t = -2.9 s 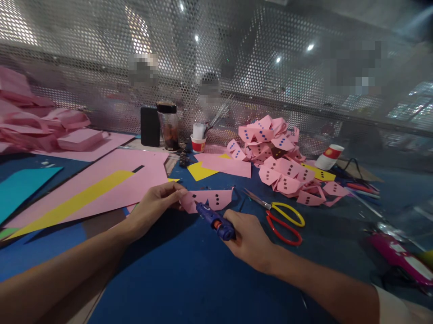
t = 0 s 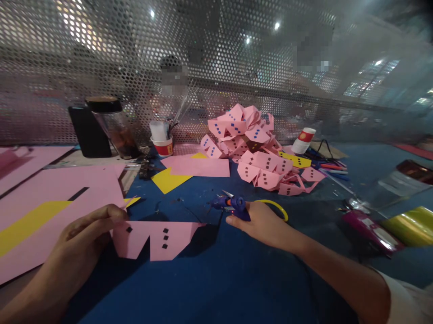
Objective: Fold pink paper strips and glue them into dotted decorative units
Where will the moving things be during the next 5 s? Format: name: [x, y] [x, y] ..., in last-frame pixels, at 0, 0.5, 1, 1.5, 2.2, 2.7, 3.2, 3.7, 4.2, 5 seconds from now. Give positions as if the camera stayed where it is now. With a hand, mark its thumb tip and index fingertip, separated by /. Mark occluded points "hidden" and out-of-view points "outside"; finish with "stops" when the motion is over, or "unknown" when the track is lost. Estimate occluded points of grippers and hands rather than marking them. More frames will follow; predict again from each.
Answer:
blue hot glue gun: [230, 205] [231, 205] [235, 198] [209, 243] [187, 255] [187, 255] [187, 254] [187, 254] [186, 254] [188, 257]
pink paper glasses with black dots: [155, 238] [156, 238] [159, 232] [169, 224] stops
left hand: [124, 214]/[121, 231] [123, 215]/[121, 230] [127, 213]/[123, 235] [138, 217]/[137, 228] [138, 216]/[138, 228] [138, 217]/[139, 229] [137, 217]/[137, 231] [136, 219]/[137, 232] [135, 218]/[136, 235] [135, 218]/[136, 230]
right hand: [228, 219]/[236, 222] [228, 217]/[235, 220] [230, 211]/[233, 213] [218, 256]/[217, 256] [208, 265]/[198, 259] [206, 263]/[201, 262] [205, 263]/[201, 263] [205, 262]/[200, 261] [206, 262]/[199, 260] [204, 264]/[201, 264]

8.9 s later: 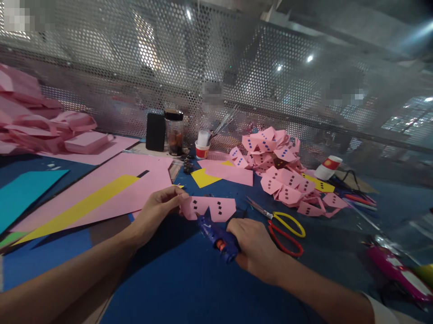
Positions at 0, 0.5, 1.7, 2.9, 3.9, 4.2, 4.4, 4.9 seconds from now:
blue hot glue gun: [219, 238] [227, 230] [244, 198] [229, 199] stops
pink paper glasses with black dots: [209, 206] [209, 205] [215, 243] stops
left hand: [189, 194]/[186, 207] [188, 195]/[186, 204] [195, 218]/[189, 229] [200, 221]/[191, 231] stops
right hand: [233, 246]/[232, 244] [236, 243]/[237, 242] [238, 207]/[241, 213] [227, 208]/[230, 211] [225, 206]/[231, 213] [227, 205]/[231, 208] [226, 206]/[231, 211] [227, 205]/[231, 212]

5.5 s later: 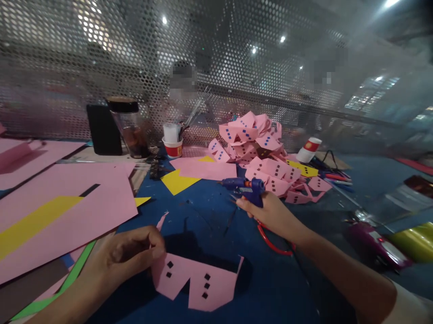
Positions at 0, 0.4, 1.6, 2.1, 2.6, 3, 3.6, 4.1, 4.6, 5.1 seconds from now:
blue hot glue gun: [247, 187] [241, 195] [248, 190] [219, 267] [208, 281] [208, 279] [212, 276] [214, 259] [261, 248] [256, 253]
pink paper glasses with black dots: [194, 280] [192, 280] [193, 266] [183, 232] [184, 238] [184, 239] [184, 236] [185, 236] [193, 228] [205, 229]
left hand: [164, 249]/[157, 266] [162, 244]/[155, 264] [158, 238]/[153, 257] [152, 221]/[151, 235] [152, 222]/[152, 239] [153, 224]/[152, 241] [153, 223]/[152, 236] [156, 226]/[154, 240] [160, 225]/[158, 238] [171, 224]/[169, 236]
right hand: [237, 200]/[246, 209] [238, 205]/[242, 207] [240, 204]/[243, 211] [231, 285]/[222, 279] [222, 286]/[212, 273] [226, 272]/[212, 268] [223, 279]/[216, 269] [232, 273]/[220, 266] [259, 279]/[264, 266] [255, 280]/[264, 275]

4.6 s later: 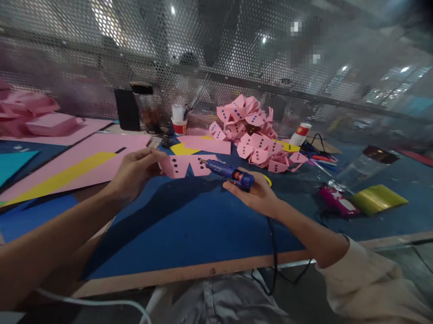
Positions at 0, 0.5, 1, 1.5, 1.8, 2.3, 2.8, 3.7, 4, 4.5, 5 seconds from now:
blue hot glue gun: [230, 174] [229, 180] [216, 197] [215, 197] [217, 198] [217, 196] [219, 193] [292, 188] [299, 193] [294, 194] [297, 197]
pink paper glasses with black dots: [189, 164] [197, 167] [200, 173] [200, 173] [200, 173] [201, 173] [201, 173] [205, 196] [204, 194] stops
left hand: [168, 156]/[167, 165] [175, 159]/[174, 167] [178, 163]/[176, 170] [179, 164]/[178, 170] [178, 164]/[178, 171] [179, 165]/[177, 172] [178, 165]/[176, 173] [183, 177]/[185, 180] [185, 175]/[186, 177] stops
right hand: [225, 186]/[232, 187] [225, 192]/[233, 195] [223, 209]/[223, 205] [223, 208]/[224, 205] [223, 209]/[225, 206] [221, 208]/[225, 205] [223, 205]/[224, 202] [287, 196]/[294, 189] [294, 200]/[302, 194] [292, 200]/[298, 193] [287, 196]/[287, 186]

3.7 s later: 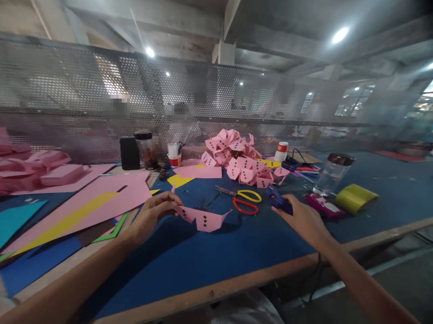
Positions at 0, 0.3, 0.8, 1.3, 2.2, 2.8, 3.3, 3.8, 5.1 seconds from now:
blue hot glue gun: [279, 200] [286, 204] [282, 205] [281, 206] [288, 210] stops
pink paper glasses with black dots: [200, 218] [199, 217] [198, 216] [198, 215] [195, 211] [199, 215] [199, 207] stops
left hand: [179, 203]/[181, 205] [181, 201]/[182, 203] [179, 204]/[180, 202] [181, 201]/[181, 202] [176, 198]/[178, 196] [181, 201]/[186, 191] [182, 200]/[186, 197] [183, 203]/[190, 196] [184, 203]/[189, 199]
right hand: [276, 208]/[281, 200] [284, 211]/[290, 204] [283, 212]/[287, 204] [273, 207]/[272, 198] [224, 196]/[219, 193] [221, 197]/[218, 193] [221, 199]/[217, 200] stops

